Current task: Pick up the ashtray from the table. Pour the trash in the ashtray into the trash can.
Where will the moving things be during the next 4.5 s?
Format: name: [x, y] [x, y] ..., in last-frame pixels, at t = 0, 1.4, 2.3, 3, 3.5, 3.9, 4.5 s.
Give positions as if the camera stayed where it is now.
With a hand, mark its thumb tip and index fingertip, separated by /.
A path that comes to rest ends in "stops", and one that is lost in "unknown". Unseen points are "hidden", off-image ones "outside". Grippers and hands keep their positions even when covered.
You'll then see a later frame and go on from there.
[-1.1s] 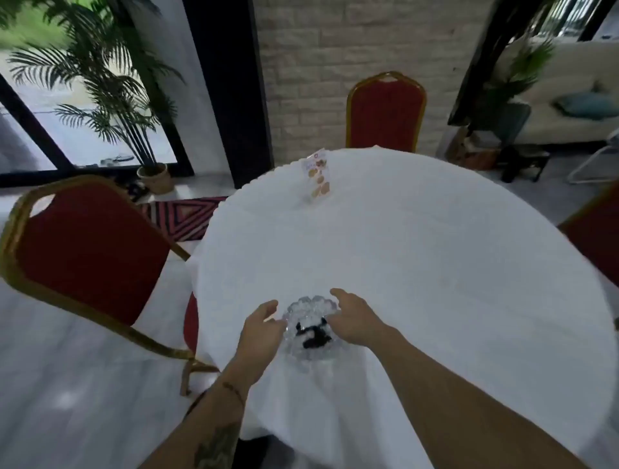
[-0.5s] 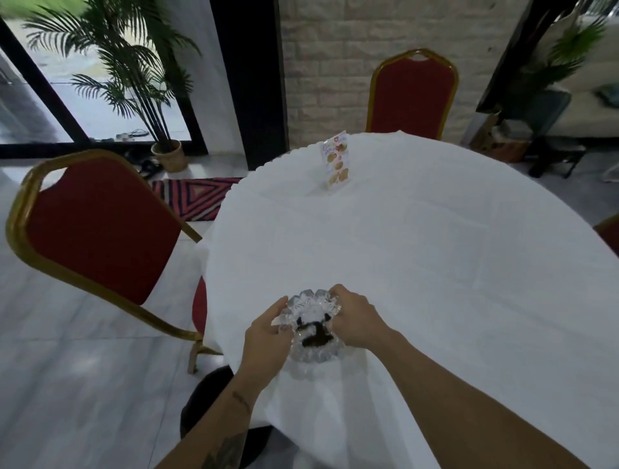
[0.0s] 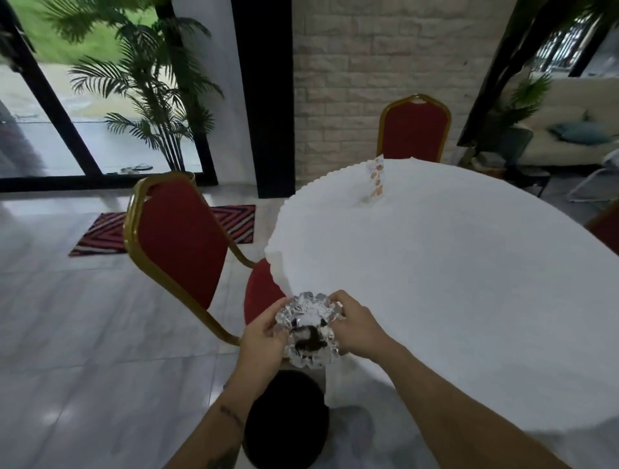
clear glass ashtray: [309, 330] [275, 399] [276, 405] [277, 413] [277, 408] [271, 406] [272, 406]
left hand: [289, 329]/[294, 299] [259, 395]/[262, 371] [265, 412]/[271, 399] [263, 416]/[272, 396] [259, 411]/[270, 395] [257, 408]/[265, 392] [256, 408]/[267, 391]
right hand: [341, 322]/[324, 307] [291, 396]/[287, 371] [288, 413]/[280, 392] [291, 422]/[282, 398] [293, 412]/[280, 398] [288, 408]/[273, 397] [289, 411]/[275, 396]

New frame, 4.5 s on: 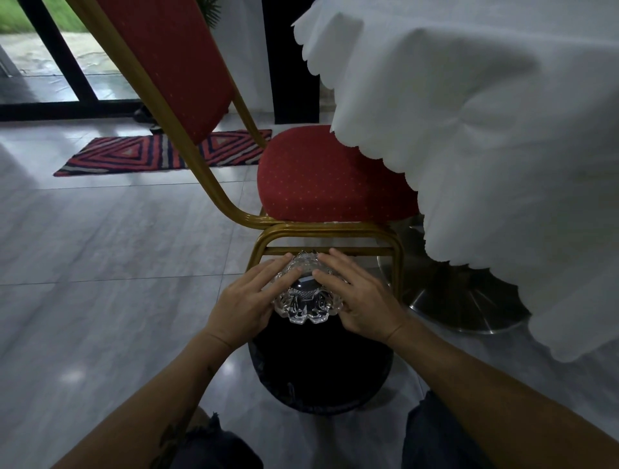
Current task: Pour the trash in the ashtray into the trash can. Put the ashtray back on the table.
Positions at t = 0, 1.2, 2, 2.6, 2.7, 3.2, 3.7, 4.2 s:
clear glass ashtray: [307, 289] [313, 307] [305, 306] [236, 118] outside outside outside outside
left hand: [279, 297]/[297, 265] [285, 294]/[289, 270] [278, 301]/[282, 277] [174, 102]/[189, 66] outside outside outside outside
right hand: [338, 301]/[313, 270] [341, 298]/[330, 269] [331, 298]/[319, 272] [296, 111]/[282, 72] outside outside outside outside

